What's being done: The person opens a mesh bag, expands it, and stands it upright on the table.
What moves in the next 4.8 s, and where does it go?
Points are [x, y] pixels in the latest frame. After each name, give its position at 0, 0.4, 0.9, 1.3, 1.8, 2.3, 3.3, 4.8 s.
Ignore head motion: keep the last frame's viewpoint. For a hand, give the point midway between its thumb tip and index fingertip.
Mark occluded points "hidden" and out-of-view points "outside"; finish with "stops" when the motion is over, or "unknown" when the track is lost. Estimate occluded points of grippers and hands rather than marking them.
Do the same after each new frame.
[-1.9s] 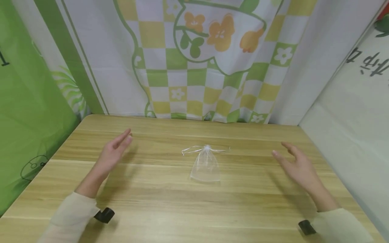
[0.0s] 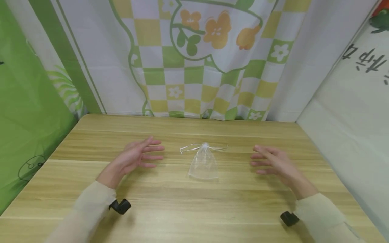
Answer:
left hand: [160, 140] [170, 139] [182, 140] [188, 141] [194, 142] [195, 142] [197, 143] [203, 139]
right hand: [257, 148] [249, 147] [237, 147] [228, 149] [221, 150] [216, 152] [216, 150] [211, 142]

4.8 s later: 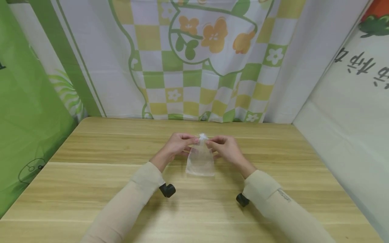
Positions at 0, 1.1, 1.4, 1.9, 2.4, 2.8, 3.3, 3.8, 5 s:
white sheer mesh drawstring bag: [201, 157] [201, 156] [204, 154] [202, 154] [201, 156] [203, 152] [204, 150] [201, 151] [208, 148]
left hand: [202, 140] [199, 139] [196, 138] [197, 137] [197, 137] [194, 135] [195, 132] [193, 132] [192, 129]
right hand: [209, 143] [213, 142] [216, 141] [213, 140] [213, 140] [217, 138] [217, 134] [213, 134] [219, 133]

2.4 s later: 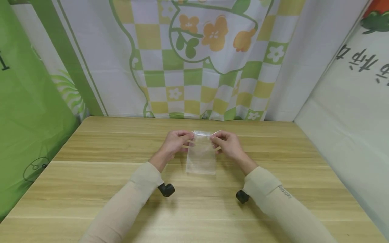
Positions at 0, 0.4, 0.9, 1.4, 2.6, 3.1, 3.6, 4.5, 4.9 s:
white sheer mesh drawstring bag: [202, 154] [204, 151] [204, 148] [202, 150] [209, 146] [208, 149] [210, 155] [203, 155] [205, 151]
left hand: [198, 135] [195, 133] [196, 131] [194, 131] [193, 127] [202, 130] [201, 135] [200, 135] [199, 134]
right hand: [213, 138] [217, 137] [218, 133] [214, 133] [220, 132] [218, 134] [218, 135] [212, 139] [216, 141]

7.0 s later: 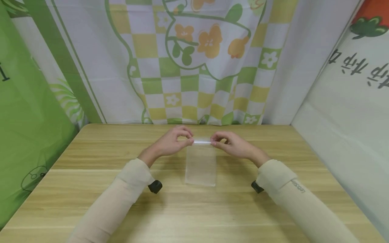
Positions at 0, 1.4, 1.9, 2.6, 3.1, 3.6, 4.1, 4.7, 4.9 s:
white sheer mesh drawstring bag: [201, 163] [199, 156] [202, 156] [201, 150] [200, 145] [202, 139] [202, 138] [201, 135] [202, 138]
left hand: [196, 142] [195, 135] [193, 139] [191, 135] [188, 132] [192, 145] [193, 147] [192, 141] [189, 137]
right hand: [214, 144] [215, 145] [216, 145] [215, 151] [214, 149] [215, 142] [216, 142] [216, 148] [217, 145]

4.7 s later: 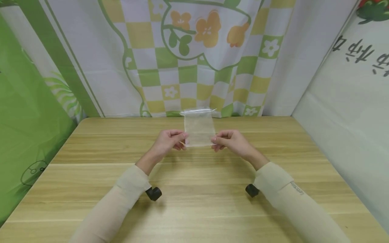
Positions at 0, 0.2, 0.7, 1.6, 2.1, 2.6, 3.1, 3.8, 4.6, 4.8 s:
white sheer mesh drawstring bag: [199, 128] [201, 131] [202, 134] [199, 143] [200, 143] [199, 146] [199, 144] [198, 149] [198, 144] [198, 144]
right hand: [215, 141] [216, 138] [216, 136] [216, 131] [215, 131] [215, 131] [214, 130] stops

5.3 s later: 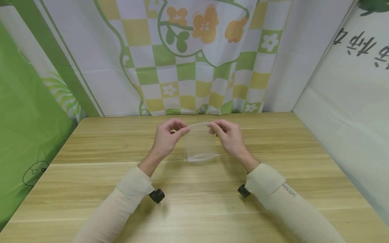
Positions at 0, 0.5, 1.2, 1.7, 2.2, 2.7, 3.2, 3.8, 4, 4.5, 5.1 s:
white sheer mesh drawstring bag: [200, 142] [201, 147] [198, 147] [193, 155] [187, 155] [188, 156] [188, 144] [190, 143] [190, 142] [194, 137] [194, 136]
left hand: [191, 127] [191, 129] [193, 132] [190, 133] [189, 133] [189, 142] [188, 141] [189, 141] [188, 142] [190, 133] [188, 136]
right hand: [212, 126] [209, 129] [209, 130] [209, 133] [207, 140] [205, 141] [206, 139] [205, 140] [204, 138] [205, 139] [208, 138]

